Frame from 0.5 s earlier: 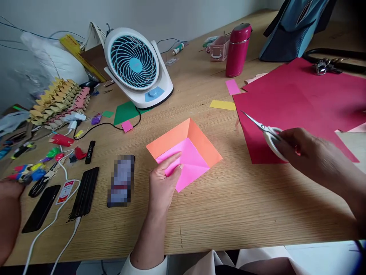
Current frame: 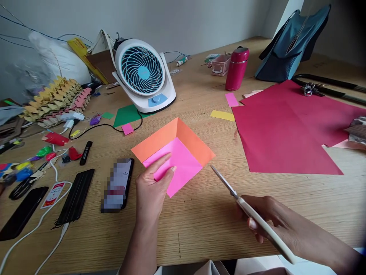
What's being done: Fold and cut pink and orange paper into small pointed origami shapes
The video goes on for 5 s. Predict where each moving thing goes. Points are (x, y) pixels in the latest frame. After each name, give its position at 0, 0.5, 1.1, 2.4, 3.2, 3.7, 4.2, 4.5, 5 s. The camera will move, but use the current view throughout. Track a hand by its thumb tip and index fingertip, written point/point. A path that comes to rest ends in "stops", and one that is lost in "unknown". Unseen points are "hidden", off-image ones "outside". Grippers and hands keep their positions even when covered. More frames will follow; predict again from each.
white-handled scissors: (249, 209) (234, 207) (230, 202) (228, 202) (229, 202) (229, 201) (228, 200) (226, 201) (225, 198)
pink paper square: (175, 165) (177, 168) (179, 170) (179, 169) (179, 170) (180, 170) (180, 170) (180, 170) (183, 172)
orange paper sheet: (177, 130) (180, 133) (183, 134) (182, 134) (182, 134) (183, 135) (183, 135) (183, 135) (188, 137)
left hand: (177, 165)/(169, 154) (178, 169)/(172, 156) (179, 171)/(174, 157) (178, 171)/(172, 157) (179, 171)/(173, 157) (180, 172)/(173, 158) (180, 172)/(173, 158) (180, 171)/(174, 158) (183, 173)/(178, 159)
right hand: (243, 220)/(250, 224) (227, 213)/(237, 223) (223, 210)/(230, 219) (221, 209)/(229, 219) (221, 207)/(229, 218) (221, 206)/(228, 217) (220, 205)/(231, 218) (221, 204)/(231, 218) (219, 203)/(226, 215)

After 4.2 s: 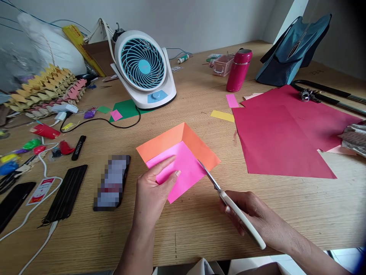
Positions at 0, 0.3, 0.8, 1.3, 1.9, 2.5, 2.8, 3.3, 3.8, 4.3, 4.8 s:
white-handled scissors: (229, 202) (228, 202) (226, 199) (226, 198) (223, 195) (221, 195) stops
pink paper square: (179, 169) (179, 169) (182, 172) (183, 172) (184, 173) (183, 176) (183, 177) stops
orange paper sheet: (184, 134) (184, 134) (188, 136) (189, 135) (190, 135) (188, 138) (187, 139) (189, 138) (190, 138) stops
left hand: (179, 171)/(173, 157) (180, 170)/(173, 156) (183, 173)/(178, 158) (183, 173)/(178, 159) (184, 174)/(179, 160) (183, 177)/(178, 162) (184, 178)/(178, 163) (184, 178)/(178, 163) (186, 178)/(178, 163) (188, 179)/(178, 163) (187, 181)/(179, 164)
right hand: (219, 206)/(230, 219) (220, 205)/(229, 219) (218, 203)/(224, 216) (217, 202)/(223, 215) (213, 196)/(221, 211) (212, 196)/(217, 211) (209, 197)/(218, 210) (210, 197)/(218, 210) (212, 197)/(219, 211) (215, 198)/(218, 209) (213, 196)/(221, 211)

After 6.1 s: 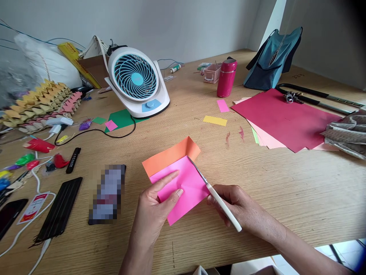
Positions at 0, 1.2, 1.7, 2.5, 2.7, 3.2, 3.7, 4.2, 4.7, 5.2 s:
white-handled scissors: (214, 193) (214, 192) (214, 192) (244, 174) (241, 153) (223, 176) (230, 156) (235, 155) (241, 154) (229, 219)
pink paper square: (181, 187) (183, 188) (183, 188) (186, 193) (194, 211) (206, 226) (197, 184) (195, 170) (186, 167) (166, 161)
orange paper sheet: (186, 147) (188, 147) (188, 148) (181, 154) (200, 170) (209, 182) (218, 155) (222, 154) (219, 177) (197, 162)
left hand: (183, 189)/(177, 172) (185, 189)/(177, 172) (185, 189)/(178, 172) (186, 195)/(183, 176) (191, 213)/(200, 194) (194, 224)/(218, 210) (181, 186)/(184, 180) (194, 184)/(194, 172) (187, 179)/(186, 166) (172, 173)/(168, 159)
right hand: (204, 198)/(220, 212) (202, 205)/(214, 211) (202, 202)/(214, 212) (232, 188)/(230, 185) (223, 171)/(223, 153) (215, 203)/(219, 187) (210, 174)/(220, 166) (210, 169)/(228, 166) (219, 164)/(228, 162) (219, 220)/(219, 235)

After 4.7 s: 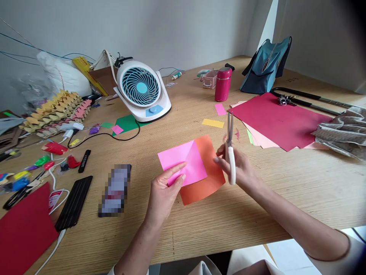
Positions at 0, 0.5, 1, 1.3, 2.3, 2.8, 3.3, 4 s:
white-handled scissors: (231, 151) (220, 208) (211, 215) (203, 228) (28, 224) outside (280, 119) (306, 123)
pink paper square: (184, 164) (167, 158) (159, 159) (133, 193) (115, 272) (100, 272) (158, 211) (187, 178)
orange paper sheet: (213, 173) (193, 159) (166, 194) (150, 176) (150, 260) outside (190, 213) (214, 192)
large red paper sheet: (26, 228) (26, 228) (26, 228) (26, 228) (26, 228) outside (241, 106) (279, 135)
left hand: (185, 175)/(184, 163) (171, 169)/(168, 157) (166, 169)/(159, 159) (140, 200)/(134, 191) outside/(119, 261) outside/(113, 261) (166, 218)/(163, 205) (192, 186)/(185, 177)
right hand: (211, 160)/(221, 159) (211, 208)/(212, 223) (202, 213)/(208, 233) (193, 226)/(196, 249) (18, 248)/(40, 235) (76, 190)/(90, 187) (268, 123)/(274, 126) (309, 126)/(315, 121)

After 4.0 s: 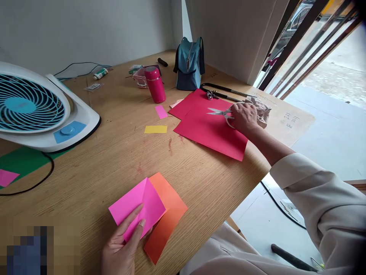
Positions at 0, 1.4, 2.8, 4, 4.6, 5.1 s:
white-handled scissors: (227, 115) (213, 98) (175, 235) outside outside outside
pink paper square: (138, 209) (135, 201) (128, 253) (121, 259) (125, 265) (130, 269)
orange paper sheet: (171, 209) (167, 194) (170, 240) (157, 231) (163, 236) (168, 239)
large red paper sheet: (213, 128) (192, 142) stops
bunch of keys: (211, 95) (193, 108) hidden (195, 116) stops
left hand: (143, 219)/(138, 207) (141, 209)/(137, 200) (139, 262)/(134, 245) (134, 268)/(125, 250) outside/(127, 257) outside/(131, 262)
right hand: (229, 117)/(232, 111) (201, 110)/(208, 110) (172, 250)/(182, 236) outside outside outside

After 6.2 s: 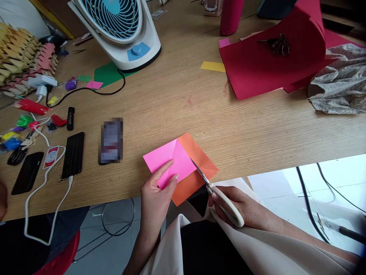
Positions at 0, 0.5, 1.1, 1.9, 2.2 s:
white-handled scissors: (218, 196) (218, 197) (218, 199) (222, 204) (219, 200)
pink paper square: (170, 163) (173, 168) (175, 173) (177, 176) (177, 176)
orange paper sheet: (202, 160) (204, 163) (206, 166) (204, 166) (207, 166)
left hand: (177, 174)/(171, 161) (179, 180)/(174, 166) (181, 185)/(174, 170) (186, 189)/(178, 172) (186, 188)/(179, 172)
right hand: (209, 191)/(212, 209) (208, 196)/(211, 210) (208, 201)/(212, 213) (212, 202)/(216, 217) (209, 200)/(212, 213)

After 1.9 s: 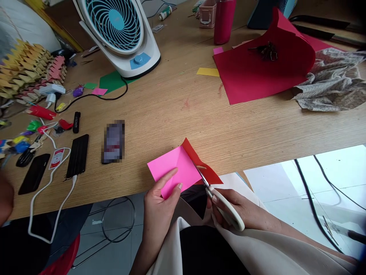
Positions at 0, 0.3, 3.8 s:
white-handled scissors: (217, 198) (214, 194) (224, 156)
orange paper sheet: (200, 163) (203, 163) (202, 143)
left hand: (183, 184)/(176, 169) (183, 183)/(176, 169) (174, 183)/(169, 171)
right hand: (208, 195)/(212, 211) (204, 193)/(208, 207) (222, 146)/(211, 166)

